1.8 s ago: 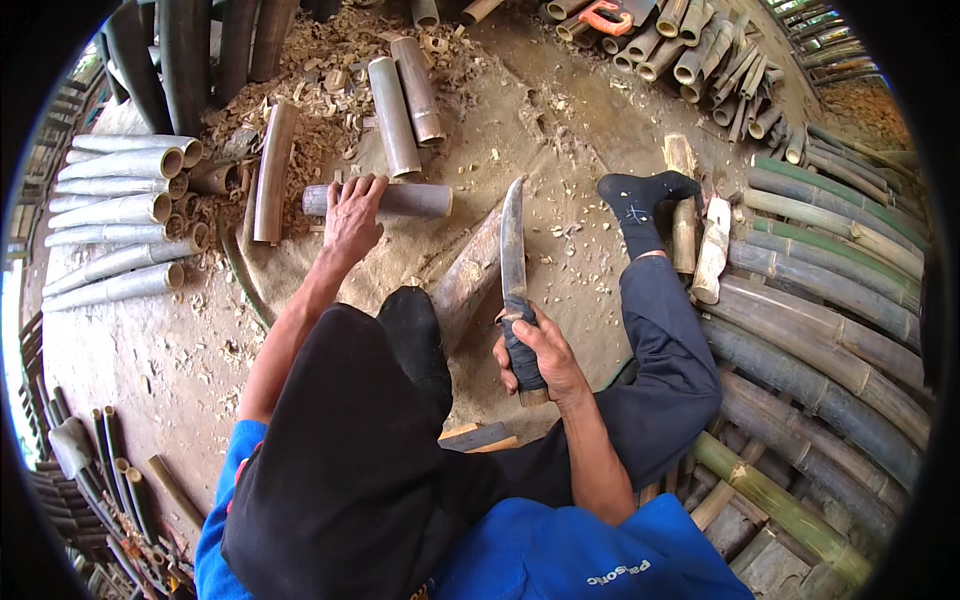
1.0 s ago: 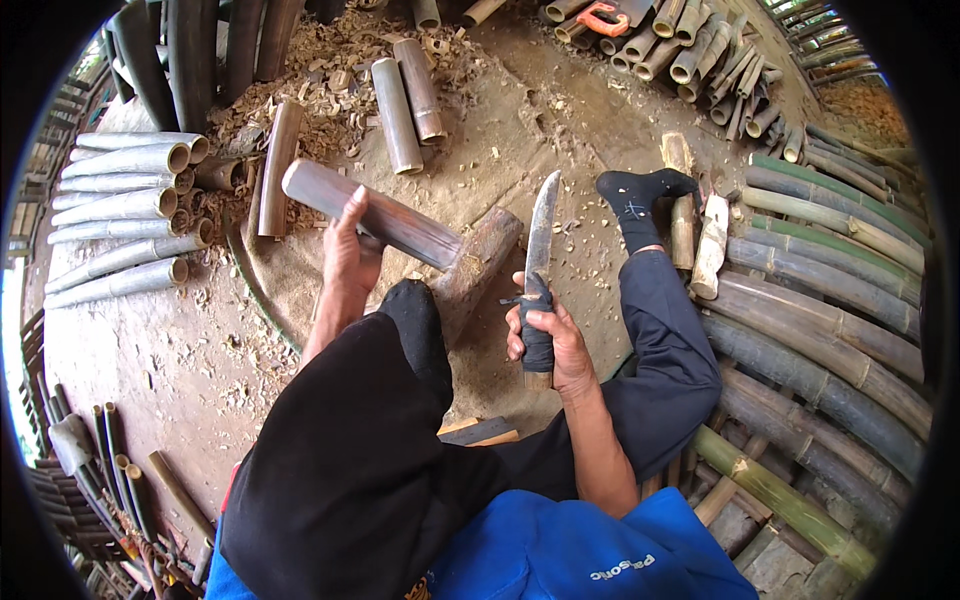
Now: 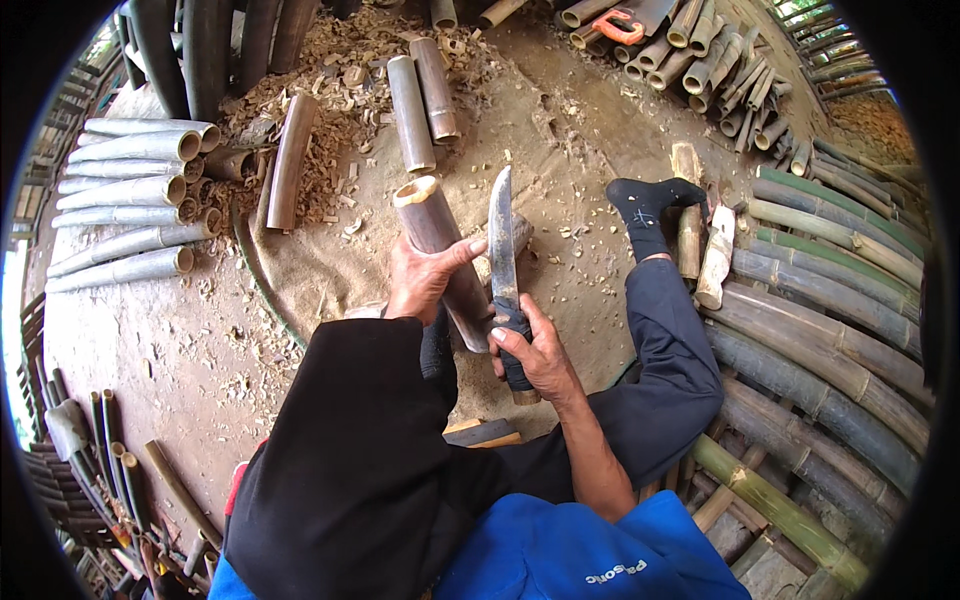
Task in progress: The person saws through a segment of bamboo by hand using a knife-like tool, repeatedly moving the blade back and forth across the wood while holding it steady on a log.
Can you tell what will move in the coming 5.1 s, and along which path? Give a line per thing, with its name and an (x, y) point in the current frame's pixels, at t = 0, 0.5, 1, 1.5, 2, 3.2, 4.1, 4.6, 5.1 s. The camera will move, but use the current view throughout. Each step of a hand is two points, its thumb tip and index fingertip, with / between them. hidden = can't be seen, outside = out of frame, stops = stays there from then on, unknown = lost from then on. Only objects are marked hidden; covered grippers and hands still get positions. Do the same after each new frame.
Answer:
large knife with black wrapped handle: (506, 285) (528, 278) (516, 283) (541, 278) (540, 269) (538, 269) (510, 271) (507, 272) (513, 293)
dark gray-purple bamboo tube: (447, 265) (438, 264) (467, 262) (451, 264) (446, 268) (417, 245) (423, 240) (419, 242) (420, 257)
left hand: (481, 244)/(450, 227) (444, 221)/(425, 222) (507, 250)/(473, 226) (468, 229)/(445, 226) (452, 230)/(432, 227) (374, 219)/(368, 219) (393, 207)/(378, 205) (396, 216)/(385, 211) (393, 228)/(389, 214)
right hand: (498, 332)/(494, 313) (520, 331)/(510, 306) (508, 335)/(503, 311) (532, 327)/(520, 302) (528, 317)/(529, 283) (530, 310)/(546, 279) (506, 311)/(525, 298) stops

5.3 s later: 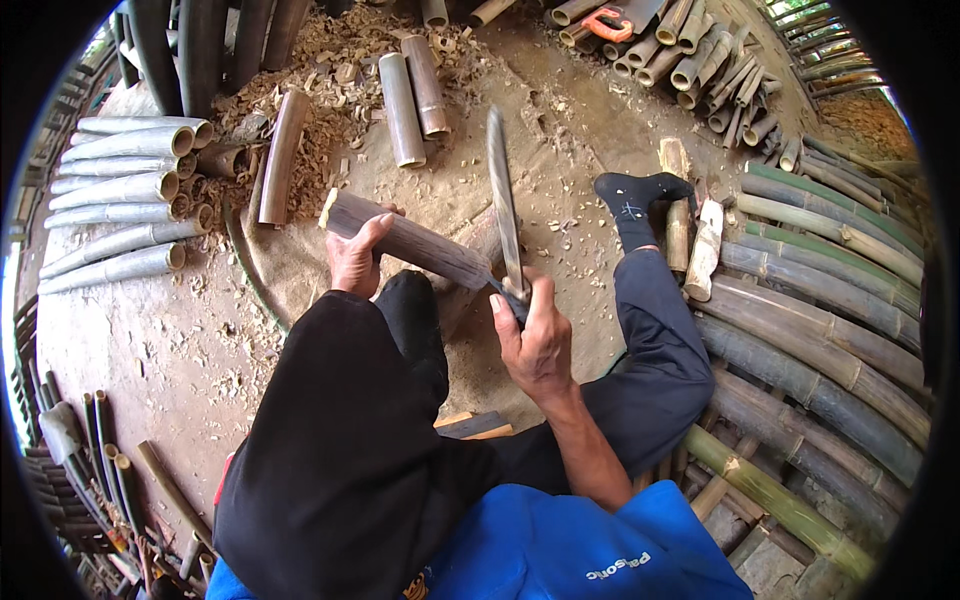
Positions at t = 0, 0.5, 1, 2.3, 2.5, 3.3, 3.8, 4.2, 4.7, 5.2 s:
large knife with black wrapped handle: (511, 252) (506, 271) (502, 263) (496, 263) (512, 253) (508, 245) (510, 263) (525, 256) (510, 268) (504, 272)
left hand: (386, 219)/(381, 205) (390, 223)/(373, 205) (390, 204)/(366, 203) (381, 230)/(359, 208) (377, 218)/(360, 209) (380, 232)/(362, 211) (387, 240)/(368, 212) (384, 226)/(360, 216) (394, 221)/(372, 214) (363, 217)/(351, 218)
right hand: (498, 297)/(520, 287) (502, 304)/(522, 294) (493, 293)/(510, 288) (493, 299)/(512, 294) (493, 298)/(518, 284) (490, 295)/(516, 285) (496, 299)/(516, 293) (502, 299)/(522, 289) (504, 304)/(523, 293) (502, 317)/(519, 304)

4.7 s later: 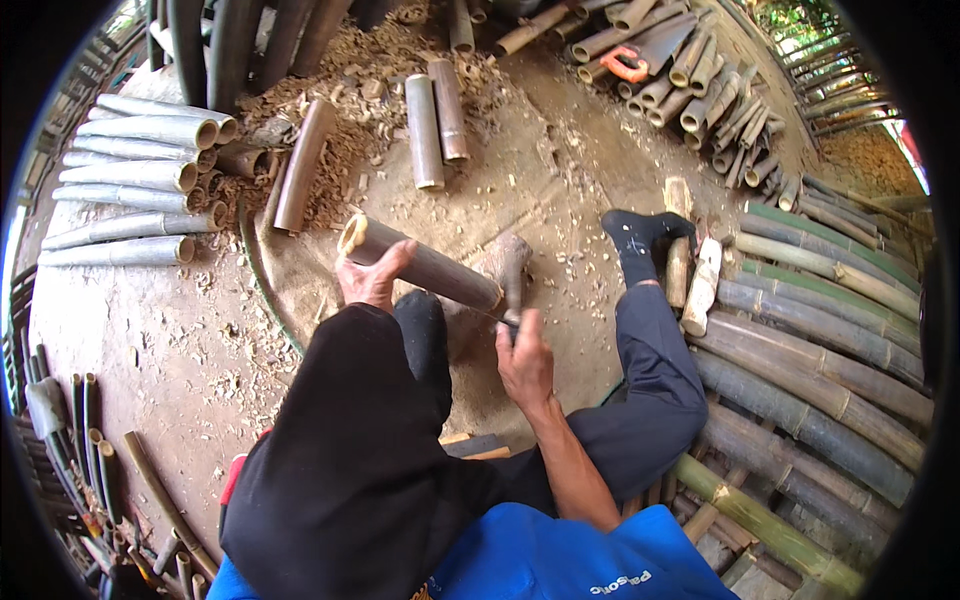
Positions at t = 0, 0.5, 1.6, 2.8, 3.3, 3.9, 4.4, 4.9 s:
large knife with black wrapped handle: (513, 297) (507, 300) (498, 281) (508, 286) (496, 275) (505, 301) (503, 306) (505, 287)
left hand: (407, 244)/(384, 236) (375, 238)/(362, 237) (394, 234)/(380, 227) (387, 238)/(372, 228) (386, 230)/(366, 226) (396, 244)/(388, 232) (395, 245)/(386, 232) (385, 239)/(371, 230)

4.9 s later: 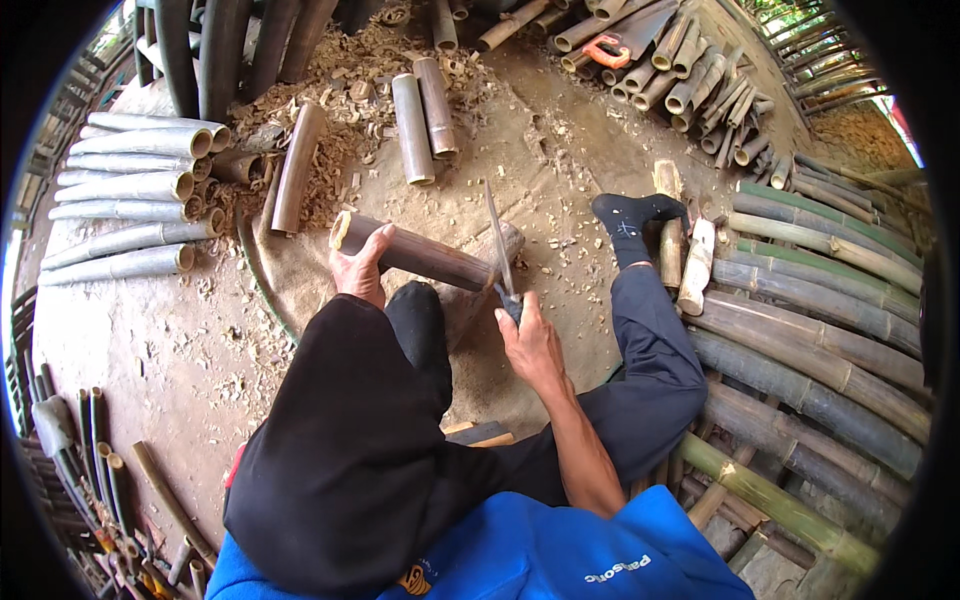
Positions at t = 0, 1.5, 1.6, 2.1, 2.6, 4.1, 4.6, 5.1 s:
large knife with black wrapped handle: (506, 273) (528, 269) (503, 283) (500, 298) (502, 282) (509, 257) (497, 279) (500, 289)
dark gray-purple bamboo tube: (413, 253) (412, 264) (419, 259) (418, 271) (411, 256) (410, 264) (415, 258) (373, 143)
left hand: (385, 230)/(371, 222) (389, 241)/(370, 230) (396, 239)/(374, 226) (399, 253)/(378, 227) (382, 248)/(366, 229) (384, 249)/(364, 233) (405, 245)/(381, 224) (397, 159)/(371, 149)

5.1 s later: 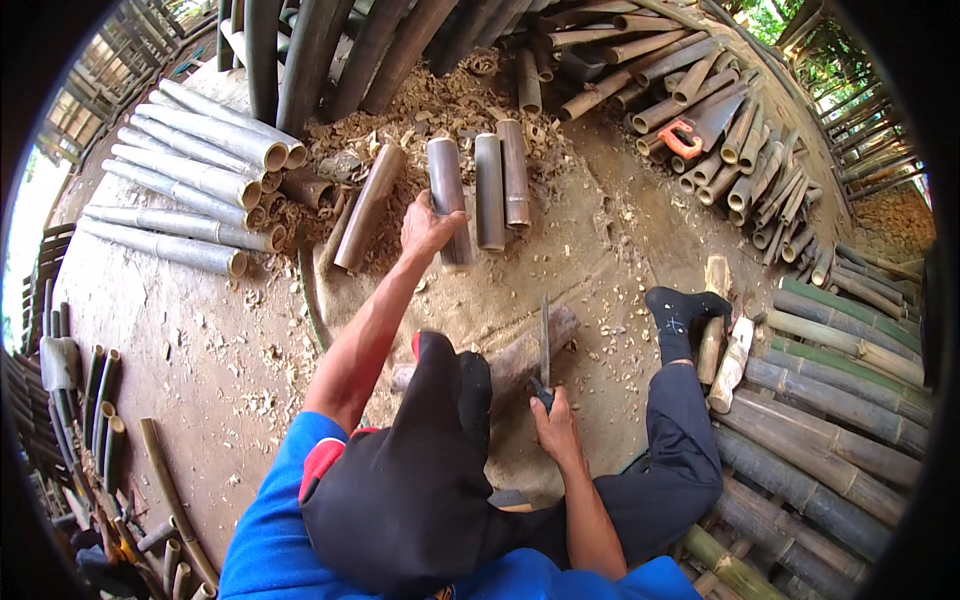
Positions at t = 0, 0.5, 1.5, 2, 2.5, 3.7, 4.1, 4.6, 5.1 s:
large knife with black wrapped handle: (545, 364) (538, 365) (561, 342) (563, 363) (552, 360) (552, 367) (546, 360) (544, 357) (550, 349)
light brown bamboo tube: (369, 206) (363, 200) (482, 327) (487, 329) (495, 330) (489, 336) (487, 337) (480, 336) (474, 336)
left hand: (468, 221)/(443, 204) (381, 213)/(358, 190) (446, 278)/(428, 273) (449, 292)/(441, 282) (459, 295)/(437, 282) (459, 292)/(435, 286) (455, 302)/(437, 291) (452, 290)/(431, 286) (443, 300)/(425, 283)
right hand: (536, 398)/(549, 397) (531, 400)/(541, 400) (551, 390)/(571, 379) (547, 397)/(566, 392) stops

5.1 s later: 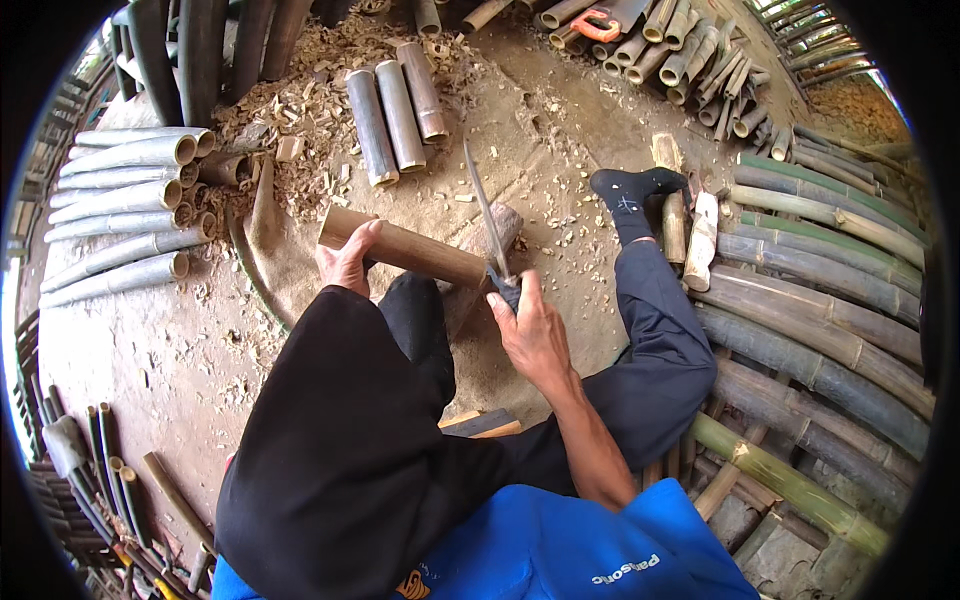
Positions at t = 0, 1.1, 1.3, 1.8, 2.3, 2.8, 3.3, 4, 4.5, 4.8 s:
large knife with black wrapped handle: (498, 249) (532, 242) (511, 264) (496, 254) (500, 245) (508, 234) (509, 232) (506, 272) (497, 264) (509, 254)
right hand: (496, 300)/(519, 292) (507, 281)/(528, 271) (508, 300)/(526, 293) (498, 294)/(519, 288) (499, 294)/(521, 286) (504, 293)/(526, 283) (501, 290)/(521, 275) (507, 308)/(526, 302) (500, 304)/(518, 298) (499, 301)/(519, 290)

